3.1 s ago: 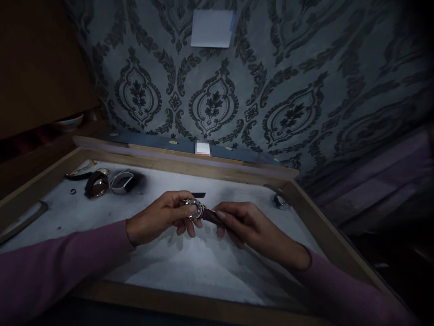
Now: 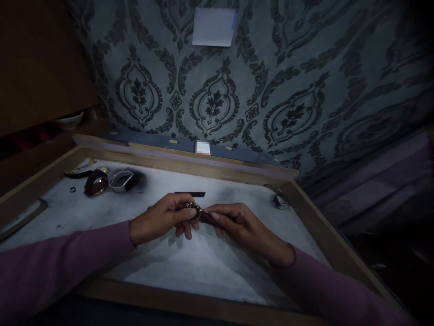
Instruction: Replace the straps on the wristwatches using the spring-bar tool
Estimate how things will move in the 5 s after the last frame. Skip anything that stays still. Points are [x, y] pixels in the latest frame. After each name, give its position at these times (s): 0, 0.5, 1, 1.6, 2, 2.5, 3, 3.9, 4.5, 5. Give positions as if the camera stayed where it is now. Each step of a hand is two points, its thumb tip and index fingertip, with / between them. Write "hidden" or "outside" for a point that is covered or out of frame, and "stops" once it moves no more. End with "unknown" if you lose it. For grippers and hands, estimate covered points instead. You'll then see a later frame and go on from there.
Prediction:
thin metal spring-bar tool: hidden [207, 215] [207, 217] [208, 212] hidden hidden hidden hidden [207, 209] [220, 208]
left hand: [203, 210]/[197, 218] [203, 211]/[197, 218] [203, 214]/[196, 222] [203, 211]/[199, 218] [204, 215]/[197, 222] [204, 214]/[199, 220] [201, 210]/[200, 217] [204, 213]/[197, 219] [198, 218]/[209, 212] [202, 218]/[202, 224]
right hand: [209, 214]/[196, 220] [208, 216]/[197, 223] [209, 219]/[197, 225] [209, 214]/[197, 219] [211, 219]/[196, 222] [210, 216]/[197, 220] [209, 211]/[197, 219] [212, 218]/[196, 217] [208, 210]/[203, 220] [208, 207]/[214, 216]

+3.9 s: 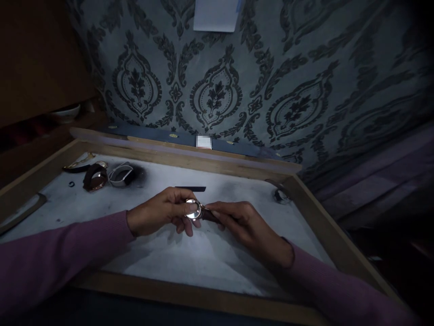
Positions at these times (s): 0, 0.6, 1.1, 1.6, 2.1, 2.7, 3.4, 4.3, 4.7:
thin metal spring-bar tool: hidden [208, 203] [221, 202] [209, 206] [207, 207] stops
left hand: [205, 207]/[198, 213] [199, 212]/[210, 206] [203, 212]/[202, 218] [206, 212]/[199, 218] [206, 205]/[198, 212] [205, 205]/[198, 212] [204, 202]/[198, 210] [204, 200]/[197, 212] [200, 198]/[193, 209]
right hand: [213, 213]/[196, 212] [210, 205]/[203, 214] [209, 202]/[215, 211] [210, 208]/[211, 216] [210, 208]/[211, 219] [208, 213]/[208, 224] [208, 210]/[201, 219] [206, 211]/[196, 219] [204, 210]/[195, 217]

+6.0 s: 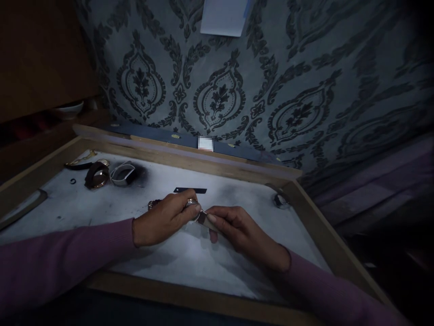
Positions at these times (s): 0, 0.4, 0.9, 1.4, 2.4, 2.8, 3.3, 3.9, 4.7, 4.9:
wristwatch with brown leather strap: [194, 210] [196, 210] [198, 210] [196, 210] [198, 212] [199, 211] [196, 206] [197, 202] [198, 207] [204, 225]
thin metal spring-bar tool: [205, 214] [207, 214] [207, 214] [207, 214] [205, 216] [205, 215] [208, 211] [211, 207] hidden hidden
left hand: [202, 205]/[196, 215] [205, 204]/[197, 215] [209, 199]/[198, 212] [204, 203]/[197, 214] [199, 211]/[195, 214] [198, 216]/[197, 216] [201, 210]/[198, 212] [210, 199]/[201, 207] [205, 191]/[209, 205] [209, 221]/[210, 216]
right hand: [206, 215]/[206, 235] [208, 215]/[202, 227] [212, 213]/[198, 222] [209, 215]/[200, 226] [206, 217]/[212, 237] [207, 217]/[212, 236] [211, 214]/[207, 226] [216, 210]/[209, 219] [227, 203]/[215, 203] [230, 202]/[218, 199]

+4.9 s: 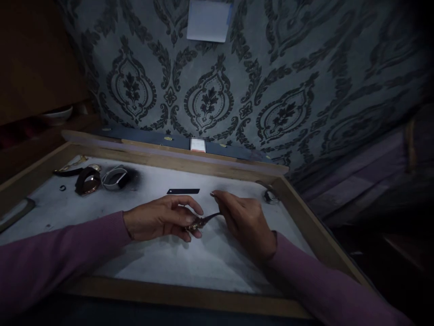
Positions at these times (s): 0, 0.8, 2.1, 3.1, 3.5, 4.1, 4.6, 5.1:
wristwatch with brown leather strap: [195, 224] [186, 212] [188, 209] [192, 200] [195, 216] [196, 213] [197, 217] [196, 212]
thin metal spring-bar tool: hidden [202, 215] [203, 217] [204, 205] hidden hidden hidden hidden
left hand: [199, 219]/[200, 214] [199, 222]/[190, 218] [198, 221]/[189, 219] [198, 209]/[194, 211] [195, 227]/[188, 231] [197, 225]/[189, 228] [194, 221]/[192, 226] [187, 209]/[188, 209]
right hand: [219, 200]/[209, 197] [206, 215]/[202, 219] [199, 218]/[207, 223] [204, 203]/[210, 216] [199, 213]/[206, 221] [197, 215]/[204, 226] [199, 214]/[208, 226] [199, 210]/[210, 224]

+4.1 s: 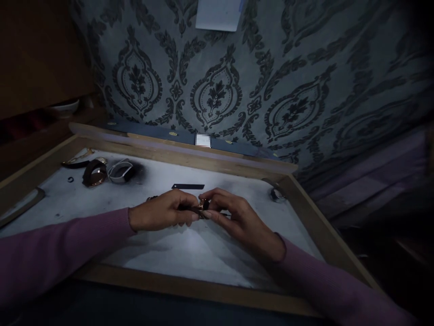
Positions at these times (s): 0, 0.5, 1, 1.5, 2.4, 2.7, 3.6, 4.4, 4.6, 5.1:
wristwatch with brown leather strap: [202, 208] [203, 211] [202, 207] [193, 200] [192, 206] [191, 206] [192, 201] stops
left hand: [203, 219]/[195, 223] [200, 216]/[197, 221] [192, 204]/[194, 204] [196, 199]/[199, 198] [194, 213]/[199, 205] [201, 211]/[193, 209] [202, 200]/[193, 210] [200, 202]/[193, 211] [198, 201]/[192, 212] [195, 203]/[191, 212]
right hand: [203, 210]/[209, 220] [206, 209]/[214, 221] [206, 205]/[216, 219] [202, 215]/[211, 227] [202, 212]/[208, 224] [205, 206]/[208, 217] [208, 204]/[204, 212] [206, 205]/[202, 215] [205, 206]/[199, 216] [202, 206]/[207, 226]

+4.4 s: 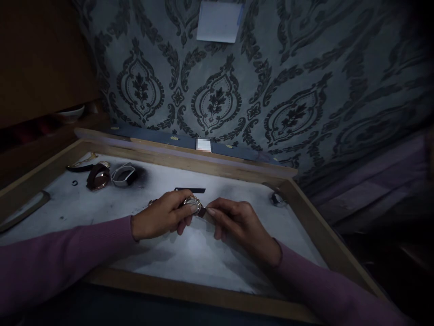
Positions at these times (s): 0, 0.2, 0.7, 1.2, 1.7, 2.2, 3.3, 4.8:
right hand: [207, 209]/[203, 219] [206, 210]/[200, 220] [203, 210]/[208, 230] [204, 209]/[207, 229] [204, 207]/[208, 227] [205, 209]/[206, 228] [203, 213]/[207, 231] [207, 210]/[211, 230]

